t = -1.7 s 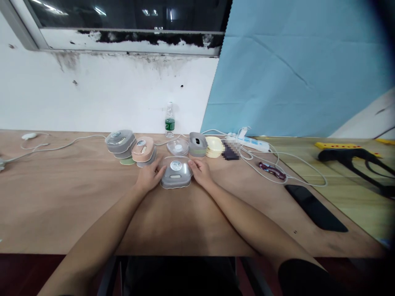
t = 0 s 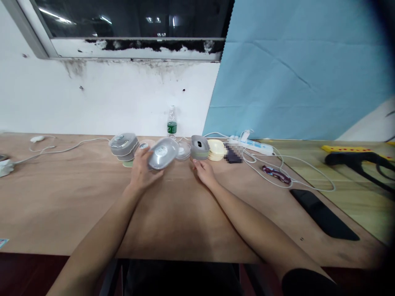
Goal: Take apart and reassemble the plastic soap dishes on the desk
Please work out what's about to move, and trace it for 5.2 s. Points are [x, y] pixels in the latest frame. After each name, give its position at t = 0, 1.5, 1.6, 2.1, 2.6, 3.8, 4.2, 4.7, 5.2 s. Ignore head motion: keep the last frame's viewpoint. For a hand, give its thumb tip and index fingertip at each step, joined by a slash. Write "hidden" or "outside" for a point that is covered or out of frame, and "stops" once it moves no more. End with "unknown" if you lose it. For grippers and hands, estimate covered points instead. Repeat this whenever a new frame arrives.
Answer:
grey soap dish with clear lid: [162, 154] [140, 146] stops
cream soap dish tray: [216, 146] [220, 147] [222, 144] [186, 164] [180, 179] [181, 187] stops
grey slotted soap dish body: [199, 144] [199, 144] [199, 144] [199, 144] [199, 144] [191, 152] [180, 171] [181, 173] [181, 177]
left hand: [162, 169]/[153, 150] [173, 181]/[174, 174] [174, 181]/[175, 174] [170, 174]/[169, 159] [170, 176]/[162, 182] [169, 171]/[166, 165] [167, 168]/[163, 178] [167, 168]/[164, 178] [170, 170]/[164, 180]
right hand: [195, 159]/[194, 170] [218, 156]/[222, 154] [220, 153]/[226, 152] [199, 162]/[200, 165] [188, 173]/[196, 178] [201, 163]/[204, 157] [194, 167]/[200, 175] [192, 168]/[200, 178] [189, 172]/[199, 178]

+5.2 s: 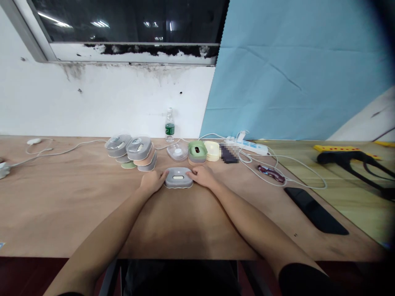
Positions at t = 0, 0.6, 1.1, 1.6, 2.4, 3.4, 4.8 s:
grey slotted soap dish body: [179, 177] [178, 178] [178, 178] [178, 178] [179, 179] [179, 179] [167, 171]
clear soap dish lid: [178, 151] [177, 151] [177, 167] [178, 173] [179, 174] [179, 174] [167, 167]
left hand: [168, 171]/[163, 181] [168, 172]/[165, 172] [165, 171]/[162, 157] [168, 172]/[161, 182] [170, 173]/[163, 178] [174, 183]/[175, 168] [169, 175]/[167, 173]
right hand: [187, 172]/[197, 178] [180, 159]/[180, 155] [189, 172]/[189, 164] [188, 165]/[194, 175] [188, 168]/[194, 174] [188, 168]/[186, 168] [183, 164]/[182, 159]

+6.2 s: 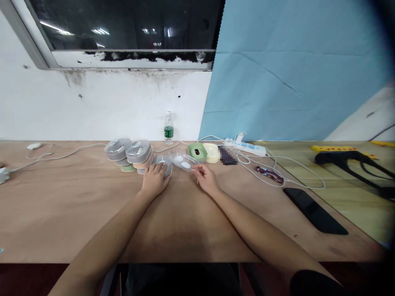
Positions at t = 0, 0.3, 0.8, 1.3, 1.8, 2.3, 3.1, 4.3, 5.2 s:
cream soap dish tray: [212, 150] [212, 150] [211, 151] [214, 153] [219, 140] [181, 174] [182, 197] [181, 194] [180, 201]
green slotted soap dish body: [197, 151] [197, 151] [197, 151] [197, 151] [197, 151] [197, 151] [197, 152] [199, 148] [180, 180]
clear soap dish lid: [184, 164] [179, 158] stops
left hand: [170, 176]/[167, 165] [170, 177]/[168, 165] [166, 176]/[167, 165] [165, 176]/[167, 165] [170, 178]/[169, 163] [169, 177]/[167, 161] [175, 184]/[176, 184] [172, 186]/[177, 184] [167, 178]/[160, 183]
right hand: [193, 170]/[193, 169] [182, 173]/[184, 157] [213, 159]/[215, 153] [211, 162]/[213, 160] [217, 156]/[221, 155] [194, 170]/[192, 177] [198, 165]/[200, 159] [198, 164]/[206, 160] [191, 178]/[195, 176]

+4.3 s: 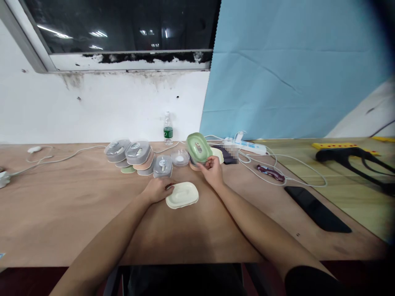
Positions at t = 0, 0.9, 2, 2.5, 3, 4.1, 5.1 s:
green slotted soap dish body: [199, 149] [181, 181] [181, 191] stops
clear soap dish lid: [180, 157] [180, 157] [180, 157] [181, 158] [188, 162] [184, 185] [184, 185]
left hand: [173, 187]/[178, 184] [168, 179]/[161, 184] [172, 183]/[164, 192] [172, 182]/[163, 192] [171, 181]/[168, 174] [173, 195]/[161, 197] [172, 201]/[168, 188]
right hand: [199, 164]/[207, 160] [192, 179]/[196, 177] [186, 176]/[195, 182] [186, 171]/[183, 165] [195, 173]/[200, 167] [192, 175]/[196, 185] [191, 178]/[201, 186]

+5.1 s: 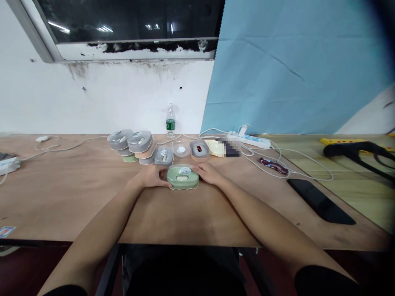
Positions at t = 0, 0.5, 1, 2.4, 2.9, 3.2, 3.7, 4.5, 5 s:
green slotted soap dish body: [183, 178] [182, 178] [182, 177] [164, 154] [164, 153] stops
clear soap dish lid: [183, 173] [183, 173] [183, 172] [165, 148] [163, 146] stops
cream soap dish tray: [215, 146] [215, 146] [215, 146] [215, 146] [216, 146] [215, 146] [219, 138] [183, 163] [186, 171]
left hand: [172, 188]/[168, 176] [172, 188]/[172, 175] [172, 187]/[172, 167] [168, 164]/[157, 147] [164, 164]/[159, 148] [164, 163]/[160, 149] [165, 163]/[161, 149] [166, 166]/[165, 160] [174, 175]/[167, 178]
right hand: [191, 167]/[201, 175] [191, 167]/[200, 175] [191, 166]/[198, 174] [207, 152]/[207, 158] [212, 154]/[214, 151] [212, 156]/[213, 153] [218, 149]/[221, 149] [194, 170]/[197, 163] [195, 162]/[199, 170]

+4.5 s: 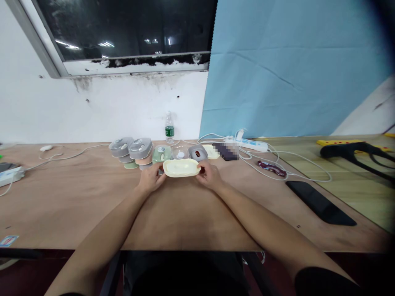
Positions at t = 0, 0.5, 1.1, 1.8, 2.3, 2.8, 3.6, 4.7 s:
cream soap dish tray: [182, 168] [185, 176] [184, 184] [185, 190] stops
grey slotted soap dish body: [197, 153] [197, 153] [197, 154] [184, 169] [185, 176] [185, 182] stops
clear soap dish lid: [181, 154] [181, 154] [181, 154] [181, 154] [181, 154] [181, 154] [180, 155] [185, 170]
left hand: [166, 172]/[164, 166] [174, 180]/[167, 183] [175, 184]/[167, 186] [171, 173]/[166, 169] [172, 178]/[164, 185] [173, 178]/[167, 185] [174, 178]/[167, 187] [170, 173]/[166, 178]
right hand: [193, 175]/[196, 168] [194, 167]/[199, 174] [202, 163]/[201, 159] [195, 174]/[197, 166] [196, 166]/[200, 177] [193, 174]/[202, 181] [187, 158]/[185, 155] [196, 168]/[199, 172]

